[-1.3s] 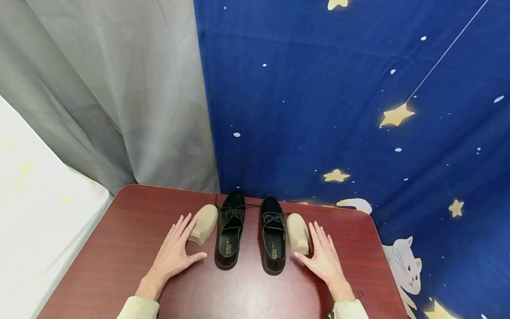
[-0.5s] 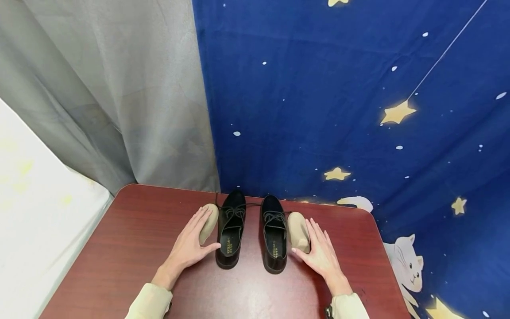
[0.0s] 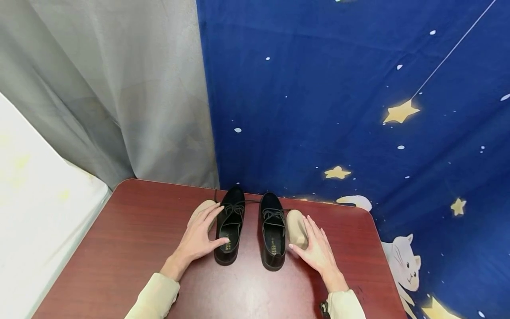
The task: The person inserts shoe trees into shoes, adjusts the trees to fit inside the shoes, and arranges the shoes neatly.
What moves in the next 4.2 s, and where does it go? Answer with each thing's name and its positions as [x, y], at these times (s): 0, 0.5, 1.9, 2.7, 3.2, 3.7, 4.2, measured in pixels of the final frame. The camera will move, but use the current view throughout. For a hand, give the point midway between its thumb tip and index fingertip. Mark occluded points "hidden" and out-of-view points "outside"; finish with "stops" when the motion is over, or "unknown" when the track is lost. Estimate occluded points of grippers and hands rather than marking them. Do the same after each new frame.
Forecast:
left hand: [221, 224] [229, 224] [251, 225] [259, 228] [263, 228] [264, 229] [266, 232]

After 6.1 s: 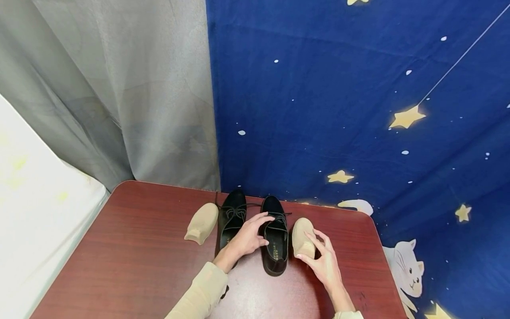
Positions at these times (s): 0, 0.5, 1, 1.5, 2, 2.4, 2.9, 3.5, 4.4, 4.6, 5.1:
beige shoe tree: [303, 238] [303, 241] [303, 243] [303, 243] [302, 247] [300, 250] [296, 255] [291, 256] [286, 254] [284, 253] [282, 251]
right hand: [297, 245] [298, 246] [299, 248] [299, 248] [299, 251] [297, 256] [294, 262] [288, 263] [283, 259] [282, 258] [279, 255]

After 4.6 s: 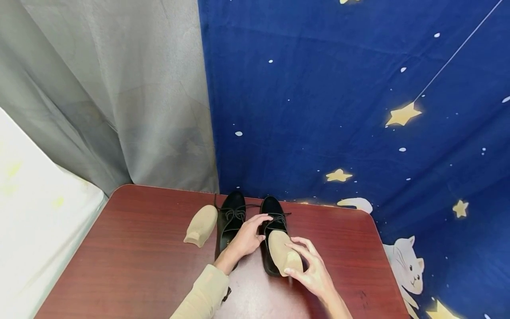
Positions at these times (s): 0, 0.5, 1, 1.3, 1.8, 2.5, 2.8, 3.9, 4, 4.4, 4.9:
beige shoe tree: [284, 253] [282, 251] [280, 251] [281, 250] [280, 248] [280, 247] stops
right hand: [282, 258] [279, 255] [278, 255] [277, 253] [277, 249] [282, 250] [282, 251] [279, 252] [280, 252] [279, 250] [278, 247]

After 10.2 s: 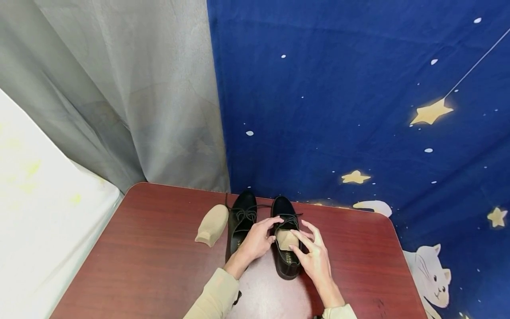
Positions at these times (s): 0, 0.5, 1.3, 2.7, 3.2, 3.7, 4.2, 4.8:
left hand: [274, 229] [274, 229] [274, 229] [277, 231] [278, 231] [276, 234] [265, 232] [247, 226]
right hand: [287, 240] [286, 240] [286, 238] [287, 232] [285, 231] [285, 230] [280, 230] [277, 228]

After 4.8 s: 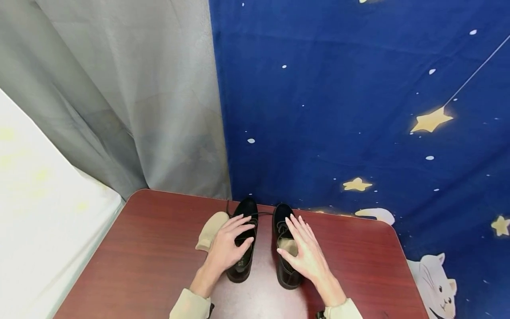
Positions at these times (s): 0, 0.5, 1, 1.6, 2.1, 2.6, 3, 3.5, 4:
left hand: [248, 233] [232, 231] [221, 230] [216, 234] [213, 237] [211, 240] stops
right hand: [278, 235] [270, 230] [260, 234] [256, 233] [252, 231] [249, 231] stops

